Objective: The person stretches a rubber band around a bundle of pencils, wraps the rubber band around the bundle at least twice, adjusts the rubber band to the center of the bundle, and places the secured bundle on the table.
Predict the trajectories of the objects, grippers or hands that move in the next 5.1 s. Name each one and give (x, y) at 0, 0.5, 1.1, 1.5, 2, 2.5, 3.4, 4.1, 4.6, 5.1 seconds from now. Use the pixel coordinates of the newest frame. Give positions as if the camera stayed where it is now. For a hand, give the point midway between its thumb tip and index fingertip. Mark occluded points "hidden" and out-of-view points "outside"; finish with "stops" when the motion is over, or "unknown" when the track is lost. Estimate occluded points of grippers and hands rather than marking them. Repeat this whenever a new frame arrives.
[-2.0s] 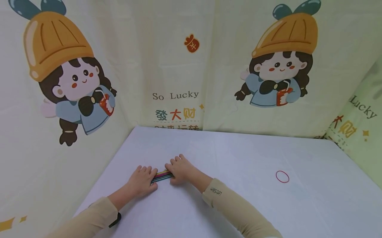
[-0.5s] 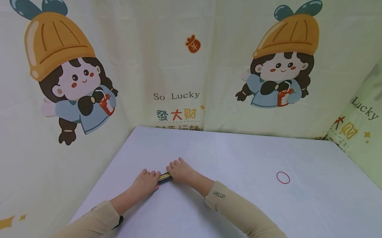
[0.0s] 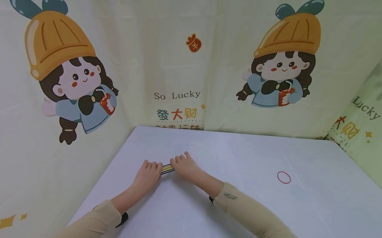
bundle of colored pencils: (167, 169) (181, 161) (191, 163) (195, 163) stops
left hand: (157, 173) (173, 164) (190, 163) (192, 163) (190, 164) (190, 162) (193, 162) stops
right hand: (175, 165) (190, 161) (200, 164) (203, 164) (209, 161) (218, 160) (220, 163) (220, 164) (220, 165) (239, 161)

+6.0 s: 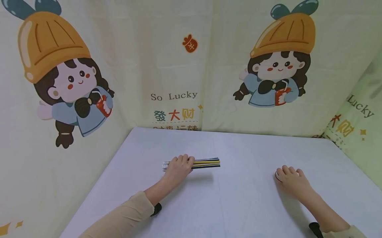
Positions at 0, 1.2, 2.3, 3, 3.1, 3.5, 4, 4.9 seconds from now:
bundle of colored pencils: (192, 164) (195, 165) (201, 163) (200, 161) (200, 161) (201, 157) (201, 152) (201, 156)
red rubber band: (278, 177) (274, 169) (226, 160) (222, 162) (221, 164) (221, 162) (223, 150) (230, 158)
left hand: (190, 165) (193, 166) (199, 165) (197, 164) (197, 163) (198, 159) (198, 157) (200, 153)
right hand: (282, 180) (280, 173) (228, 169) (224, 177) (223, 178) (215, 176) (232, 157) (231, 157)

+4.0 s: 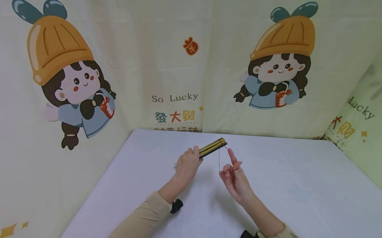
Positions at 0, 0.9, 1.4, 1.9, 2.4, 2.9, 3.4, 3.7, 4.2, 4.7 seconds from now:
red rubber band: (223, 151) (230, 159) (227, 161) (228, 159) (222, 158) (229, 147) (229, 150) (229, 157) (231, 164) (229, 166)
left hand: (199, 158) (200, 155) (200, 155) (200, 156) (195, 153) (203, 151) (199, 146) (197, 146) (200, 151) (200, 154)
right hand: (232, 159) (232, 158) (225, 158) (235, 161) (222, 173) (239, 154) (239, 151) (237, 155) (233, 161) (229, 165)

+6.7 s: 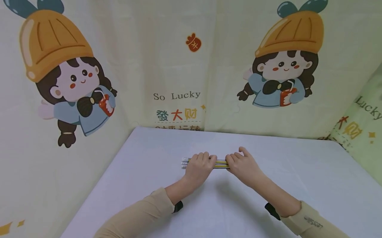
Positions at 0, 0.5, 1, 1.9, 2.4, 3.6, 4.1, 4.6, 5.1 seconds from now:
left hand: (209, 159) (207, 159) (208, 158) (207, 159) (212, 162) (209, 160) (194, 158) (198, 162) (198, 160)

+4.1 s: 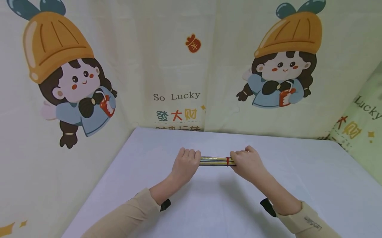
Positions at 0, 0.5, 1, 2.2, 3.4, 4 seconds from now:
bundle of colored pencils: (215, 161) (220, 165) (219, 164) (223, 164) (223, 160) hidden
left hand: (194, 158) (198, 161) (198, 159) (203, 159) (207, 160) unknown
right hand: (235, 165) (227, 167) (232, 167) (222, 167) (237, 163) unknown

